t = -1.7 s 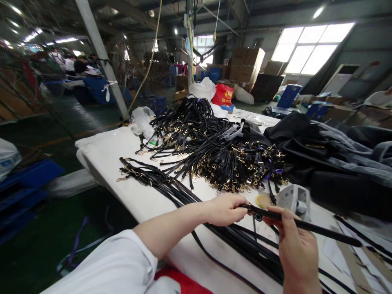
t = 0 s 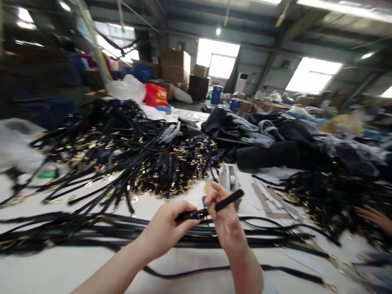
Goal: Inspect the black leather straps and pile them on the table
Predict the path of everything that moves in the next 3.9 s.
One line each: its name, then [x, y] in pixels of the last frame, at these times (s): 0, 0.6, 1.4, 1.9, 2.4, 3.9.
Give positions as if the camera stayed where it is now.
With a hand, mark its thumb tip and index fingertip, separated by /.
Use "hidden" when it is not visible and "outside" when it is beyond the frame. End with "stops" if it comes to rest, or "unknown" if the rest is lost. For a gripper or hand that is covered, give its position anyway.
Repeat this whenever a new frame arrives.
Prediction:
black leather strap with gold hardware: [201, 214] [195, 208] [194, 215] [194, 213] [198, 215] [192, 215]
left hand: [199, 219]/[199, 215] [193, 212]/[191, 204] [202, 220]/[198, 215] [201, 214]/[200, 211] [195, 205]/[200, 202] [188, 222]/[192, 210]
right hand: [235, 213]/[212, 187] [208, 201]/[211, 214] [199, 206]/[204, 219] [203, 206]/[206, 214] [193, 217]/[196, 215] [198, 216]/[199, 228]

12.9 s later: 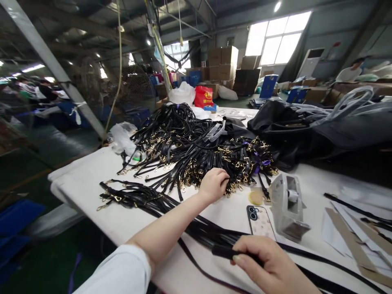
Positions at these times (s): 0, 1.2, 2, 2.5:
long black leather strap: [233, 254] [255, 209] [261, 224] [263, 215]
short black strap with gold buckle: hidden [237, 198] [243, 220] [238, 213]
left hand: [227, 181]/[230, 179] [241, 192]/[238, 203] [254, 223]/[248, 232] [248, 219]/[249, 222]
right hand: [233, 258]/[234, 268] [257, 207]/[251, 213] [253, 218]/[243, 201] [274, 213]/[262, 205]

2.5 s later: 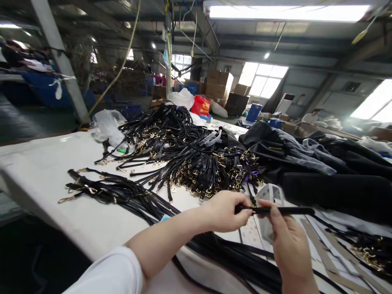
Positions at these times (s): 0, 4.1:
short black strap with gold buckle: [240, 209] [236, 201]
left hand: [250, 214]/[250, 218] [248, 206]/[247, 207]
right hand: [274, 208]/[260, 204] [273, 209]/[269, 211]

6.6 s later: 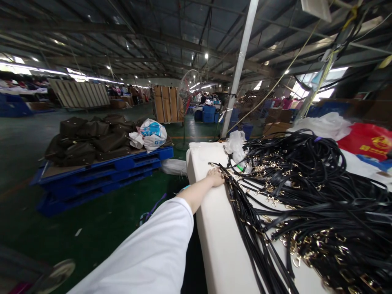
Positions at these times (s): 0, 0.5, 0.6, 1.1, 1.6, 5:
left hand: [222, 180]/[220, 174] [226, 197]/[222, 184] [232, 214]/[228, 197] unknown

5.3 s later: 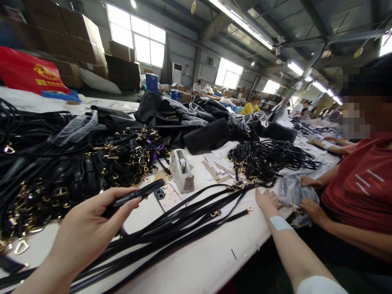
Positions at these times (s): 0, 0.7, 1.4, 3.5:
right hand: [259, 191]/[265, 189] [209, 215]/[209, 207] [215, 186]/[211, 179] [155, 193]/[157, 189]

